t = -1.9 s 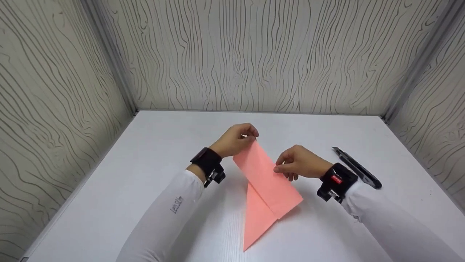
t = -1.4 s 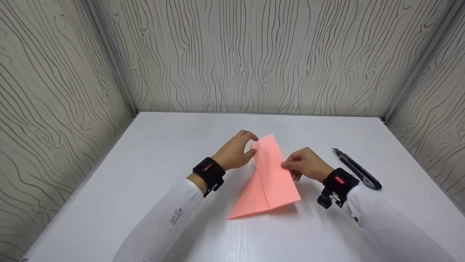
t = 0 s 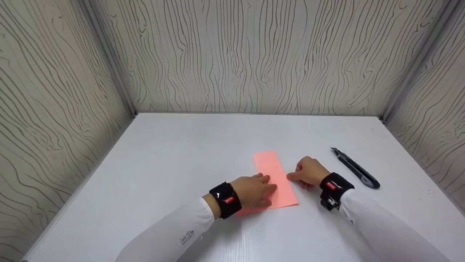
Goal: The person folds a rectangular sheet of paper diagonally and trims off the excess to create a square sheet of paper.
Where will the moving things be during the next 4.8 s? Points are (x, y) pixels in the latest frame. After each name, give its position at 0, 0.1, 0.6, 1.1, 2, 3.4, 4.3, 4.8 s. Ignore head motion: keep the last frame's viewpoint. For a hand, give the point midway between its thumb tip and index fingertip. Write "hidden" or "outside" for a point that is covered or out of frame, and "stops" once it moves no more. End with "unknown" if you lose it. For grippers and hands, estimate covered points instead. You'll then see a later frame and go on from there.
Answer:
black and gray utility knife: (356, 168) (356, 168) (356, 168) (355, 166) (353, 166) (317, 180) (306, 199) (309, 197)
left hand: (277, 201) (276, 201) (272, 195) (273, 194) (266, 183) (266, 188) stops
right hand: (298, 183) (303, 179) (339, 165) (359, 171) (358, 175) (317, 193) (312, 213) (314, 210)

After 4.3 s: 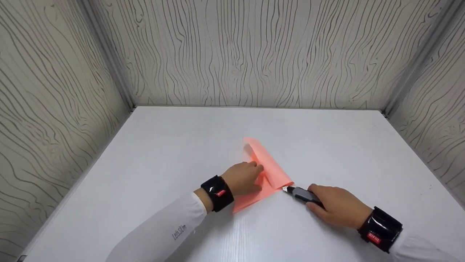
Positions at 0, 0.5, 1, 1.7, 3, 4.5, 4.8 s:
black and gray utility knife: (309, 197) (313, 195) (312, 195) (316, 194) (316, 189) (309, 190) (309, 190)
left hand: (264, 187) (265, 186) (279, 191) (281, 192) (279, 195) (267, 178) (266, 178)
right hand: (313, 208) (314, 205) (311, 202) (314, 199) (316, 196) (308, 197) (309, 196)

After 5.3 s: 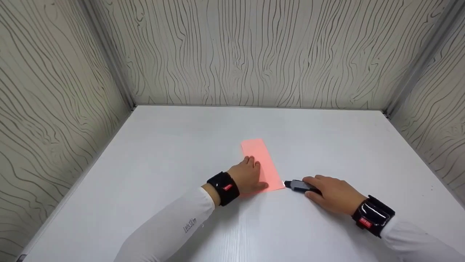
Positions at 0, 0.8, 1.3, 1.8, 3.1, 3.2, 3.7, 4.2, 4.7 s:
black and gray utility knife: (309, 188) (305, 185) (305, 184) (306, 183) (302, 178) stops
right hand: (308, 195) (306, 192) (306, 191) (307, 190) (303, 185) (303, 185) (302, 183) (303, 184) (305, 187)

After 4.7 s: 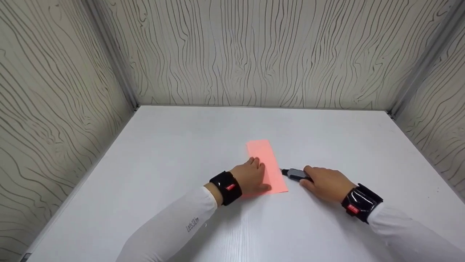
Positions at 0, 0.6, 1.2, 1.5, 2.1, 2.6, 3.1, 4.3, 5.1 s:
black and gray utility knife: (305, 176) (305, 175) (303, 173) (302, 172) (303, 178) (301, 177) (301, 175) (299, 171) (299, 168)
left hand: (271, 181) (271, 181) (271, 182) (271, 183) (271, 189) (270, 191) (272, 190) stops
right hand: (309, 188) (309, 187) (307, 185) (305, 183) (308, 190) (304, 187) (303, 185) (302, 181) (301, 177)

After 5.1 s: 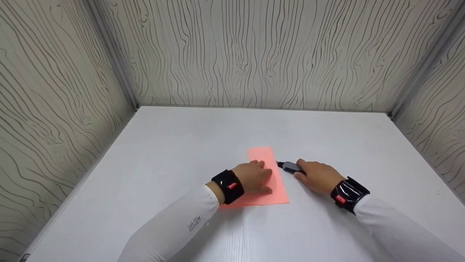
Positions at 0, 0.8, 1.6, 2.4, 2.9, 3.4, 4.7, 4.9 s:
black and gray utility knife: (299, 170) (299, 170) (299, 172) (298, 169) (296, 166) (296, 165) (318, 159) (330, 159)
right hand: (301, 179) (300, 178) (300, 182) (300, 179) (298, 175) (298, 174) (322, 165) (335, 168)

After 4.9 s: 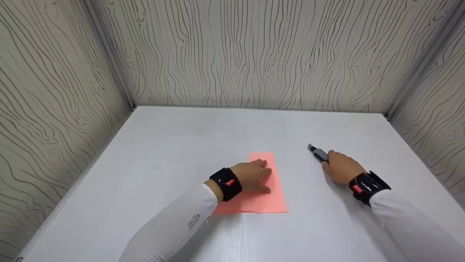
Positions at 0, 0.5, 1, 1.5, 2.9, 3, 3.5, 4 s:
pink folded paper sheet: (259, 191) (259, 190) (260, 190) (259, 190) (257, 191) (257, 190) (258, 186) (256, 181)
black and gray utility knife: (328, 159) (365, 163) (372, 167) hidden (374, 171) stops
pink paper strip: hidden hidden hidden hidden (272, 182) (272, 180) (294, 174) (322, 181)
left hand: (273, 191) (272, 192) (272, 191) (265, 183) (259, 185) (260, 183) (254, 179) (250, 174)
right hand: (333, 168) (369, 176) (375, 179) (354, 163) (285, 184) (287, 182) (308, 173) (332, 177)

